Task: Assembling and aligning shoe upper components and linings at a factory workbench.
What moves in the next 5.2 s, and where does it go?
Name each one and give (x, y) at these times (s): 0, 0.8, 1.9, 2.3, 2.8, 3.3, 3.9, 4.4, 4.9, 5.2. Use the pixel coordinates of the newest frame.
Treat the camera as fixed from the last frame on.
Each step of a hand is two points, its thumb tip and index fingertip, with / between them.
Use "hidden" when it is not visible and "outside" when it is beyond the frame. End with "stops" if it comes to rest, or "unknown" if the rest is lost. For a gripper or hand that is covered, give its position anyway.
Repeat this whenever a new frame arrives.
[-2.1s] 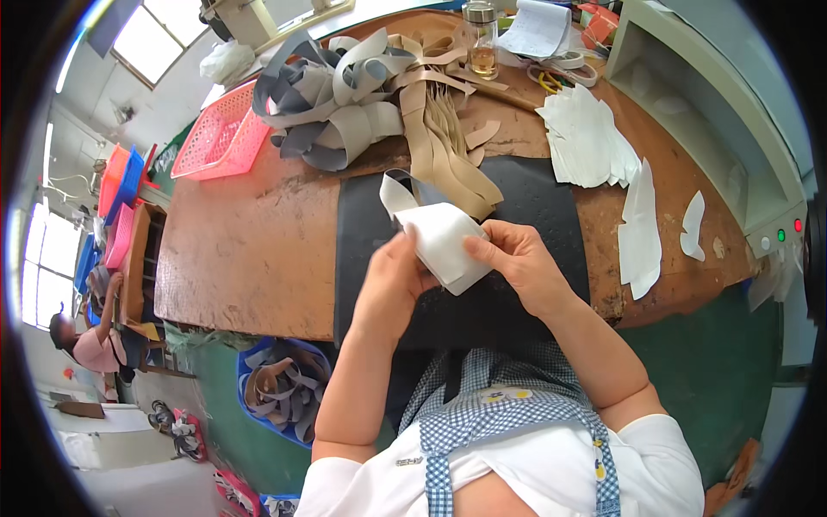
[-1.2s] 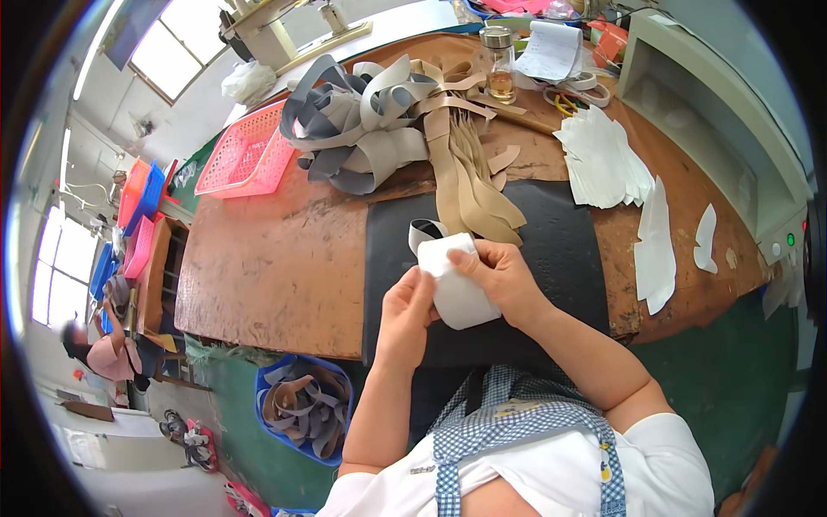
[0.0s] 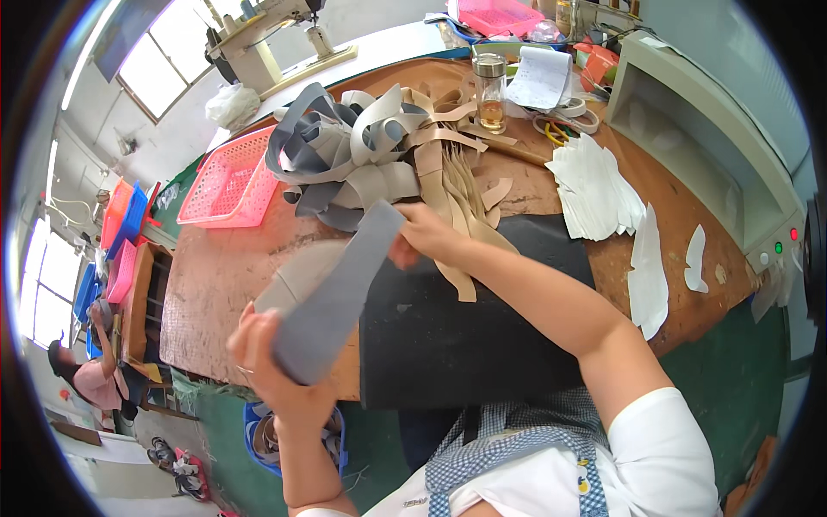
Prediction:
gray leather shoe upper loop: (326, 297) (407, 327) (407, 327) (407, 327) (407, 327) (397, 310) (430, 333) stops
tan lining strip: (435, 194) (440, 161) (506, 217) (552, 253) (561, 260) (484, 373) (430, 341) (429, 339) stops
left hand: (305, 339)/(257, 310) (464, 263)/(457, 223) (515, 139)/(514, 138) (537, 270)/(537, 250) (423, 322)/(410, 287) (401, 358)/(393, 343) (428, 380)/(421, 366) (433, 370)/(423, 348) stops
right hand: (391, 229)/(384, 235) (461, 96)/(458, 95) (569, 138)/(559, 119) (596, 247)/(564, 261) (640, 259)/(633, 245) (500, 383)/(483, 382) (453, 343)/(430, 344) (456, 355)/(437, 344) stops

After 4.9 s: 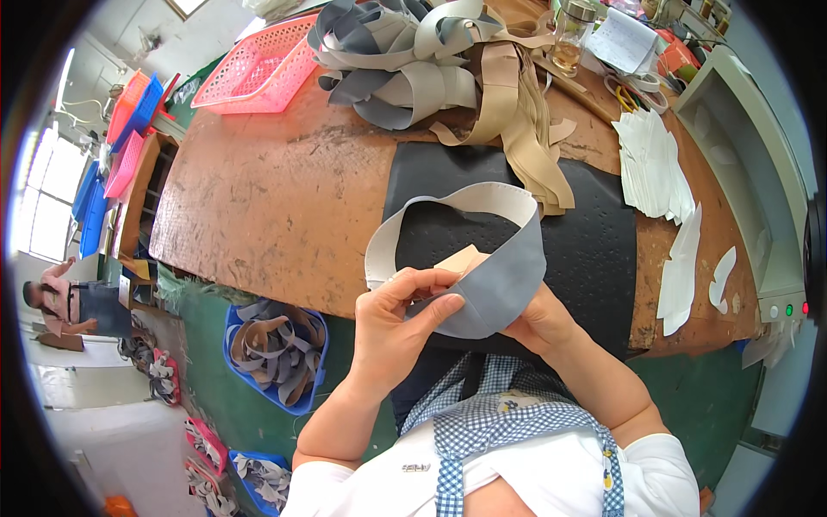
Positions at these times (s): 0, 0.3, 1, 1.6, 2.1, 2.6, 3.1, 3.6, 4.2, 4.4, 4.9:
gray leather shoe upper loop: (468, 265) (466, 265) (455, 258) (445, 254) (434, 258) (446, 260) (431, 282) (416, 288) (416, 281) stops
tan lining strip: (461, 264) (460, 263) (452, 266) (445, 270) (430, 269) (426, 269) (417, 276) (414, 266) (401, 265) stops
left hand: (460, 302)/(454, 277) (456, 302)/(451, 278) (438, 306)/(431, 297) (445, 314)/(441, 306) (437, 321)/(434, 302) (431, 341)/(437, 310) (418, 295)/(429, 292) (421, 272)/(433, 290) (424, 338)/(423, 322) (423, 328)/(424, 313) (424, 324)/(426, 317)
right hand: (495, 289)/(475, 273) (489, 290)/(471, 270) (522, 318)/(494, 256) (482, 264)/(480, 242) (476, 257)/(468, 226) (467, 264)/(468, 235) (451, 291)/(445, 266) (443, 328)/(422, 282) (439, 293)/(432, 267) (438, 298)/(430, 264) (437, 280)/(433, 250)

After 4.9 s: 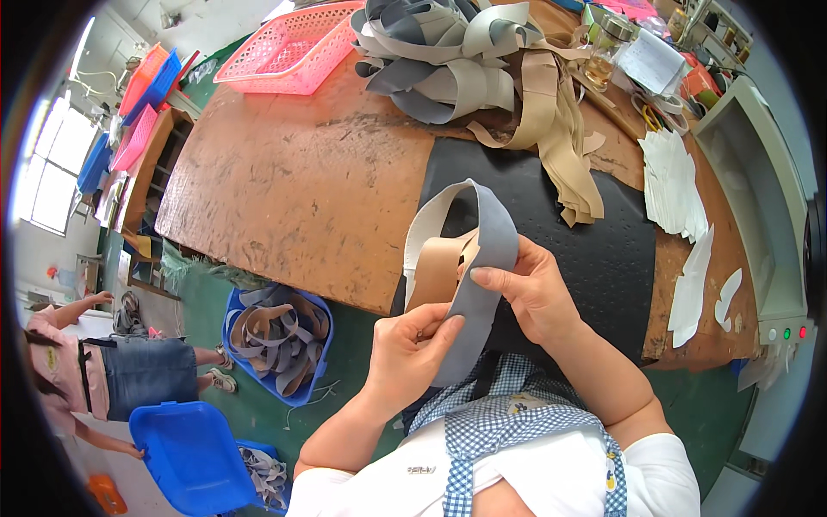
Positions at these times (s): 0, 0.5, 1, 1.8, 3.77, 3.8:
gray leather shoe upper loop: (470, 274) (477, 283) (474, 282) (480, 285) (492, 253) (492, 255)
tan lining strip: (441, 264) (447, 265) (443, 269) (441, 300) (401, 262) (398, 258)
left hand: (459, 320)/(460, 314) (471, 319)/(470, 310) (472, 303)/(472, 289) (449, 259)/(437, 253) (474, 250)/(477, 255) (477, 255)/(480, 260)
right hand: (479, 276)/(475, 246) (487, 272)/(482, 248) (484, 270)/(476, 254) (479, 276)/(488, 244) (501, 279)/(493, 242) (503, 274)/(497, 238)

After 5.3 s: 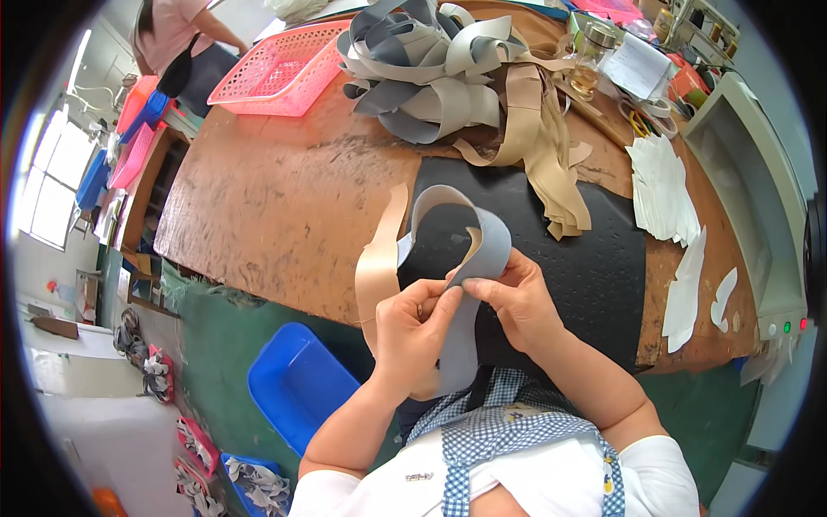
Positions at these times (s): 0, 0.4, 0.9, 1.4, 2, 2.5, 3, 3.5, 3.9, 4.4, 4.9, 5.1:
gray leather shoe upper loop: (465, 271) (461, 279) (455, 242) (460, 245) (476, 267) (459, 272) (448, 266) (440, 290) (436, 275) (433, 289) stops
tan lining strip: (379, 278) (376, 278) (393, 314) (454, 240) (499, 232) (469, 228) (460, 220) (448, 240) (433, 223) (422, 228) (451, 252) (457, 255)
left hand: (459, 292)/(460, 292) (451, 298)/(449, 294) (455, 355)/(450, 345) (463, 301)/(475, 283) (460, 292)/(473, 268) (443, 303)/(441, 271) (430, 296)/(418, 273) (441, 319)/(436, 288) (437, 308)/(429, 277) (434, 313)/(432, 281) (438, 329)/(434, 299) (451, 329)/(445, 308)
right hand: (472, 282)/(469, 257) (479, 270)/(490, 261) (492, 140)/(495, 134) (477, 319)/(472, 269) (497, 327)/(498, 304) (486, 324)/(484, 312) (474, 320)/(474, 304) (465, 345)/(459, 328) (469, 317)/(466, 306) (463, 337)/(455, 325) (470, 348)/(482, 322) (469, 342)/(486, 321)

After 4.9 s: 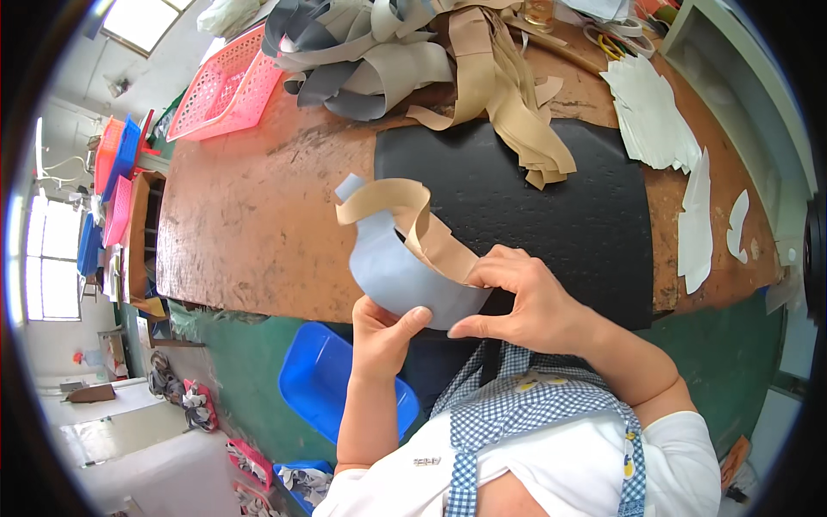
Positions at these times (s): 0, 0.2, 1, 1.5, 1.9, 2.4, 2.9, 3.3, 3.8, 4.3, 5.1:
gray leather shoe upper loop: (406, 274) (404, 269) (405, 273) (403, 270) (411, 272) (413, 274) (414, 278) (416, 282) (420, 285) (382, 257) (491, 239)
tan lining strip: (421, 230) (428, 232) (425, 235) (425, 233) (422, 228) (424, 227) (423, 227) (430, 218) (431, 216) (474, 298) (476, 267)
left hand: (424, 315)/(415, 282) (438, 312)/(428, 291) (427, 298)/(420, 283) (413, 294)/(409, 274) (418, 292)/(412, 274) (420, 295)/(416, 277) (411, 290)/(408, 271) (397, 281)/(392, 266) (392, 280)/(391, 273) (338, 212)/(312, 200) (531, 302)/(540, 285)
right hand: (461, 329)/(470, 298) (458, 324)/(475, 297) (462, 328)/(477, 314) (458, 311)/(473, 304) (453, 301)/(463, 298) (444, 303)/(459, 300) (437, 297)/(446, 293) (434, 302)/(440, 300) (423, 295)/(426, 285) (360, 204)/(365, 198) (561, 311)/(561, 295)

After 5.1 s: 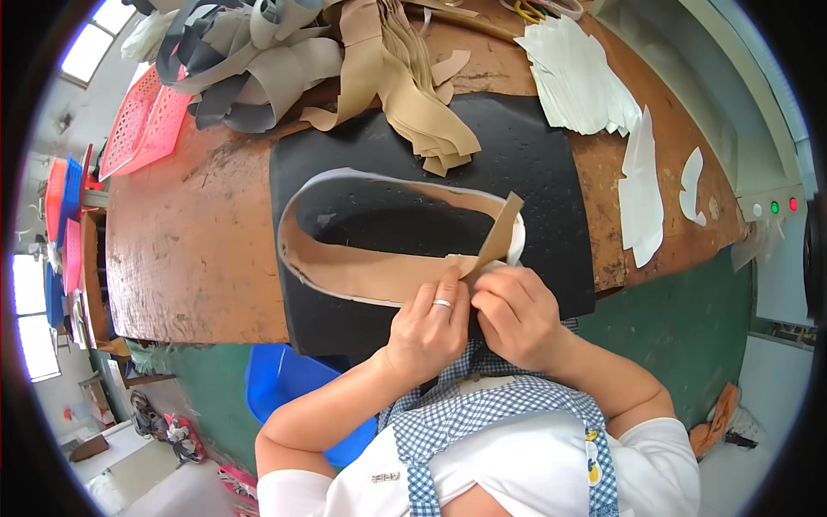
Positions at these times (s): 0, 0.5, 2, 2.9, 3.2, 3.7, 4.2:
gray leather shoe upper loop: (394, 239) (407, 261) (420, 252) (434, 253) (412, 263) (422, 259) (431, 261)
tan lining strip: (381, 271) (387, 297) (378, 280) (404, 272) (386, 292) (402, 294) (403, 303)
left hand: (451, 300)/(457, 281) (425, 301)/(423, 286) (436, 313)/(451, 269) (437, 314)/(468, 266) (439, 323)/(458, 271) (443, 317)/(467, 268) (466, 317)/(483, 274)
right hand: (484, 307)/(479, 291) (477, 294)/(466, 264) (483, 262)/(483, 244) (525, 275)/(526, 259) (496, 264)/(489, 241) (525, 265)/(530, 243) (543, 267)/(550, 246)

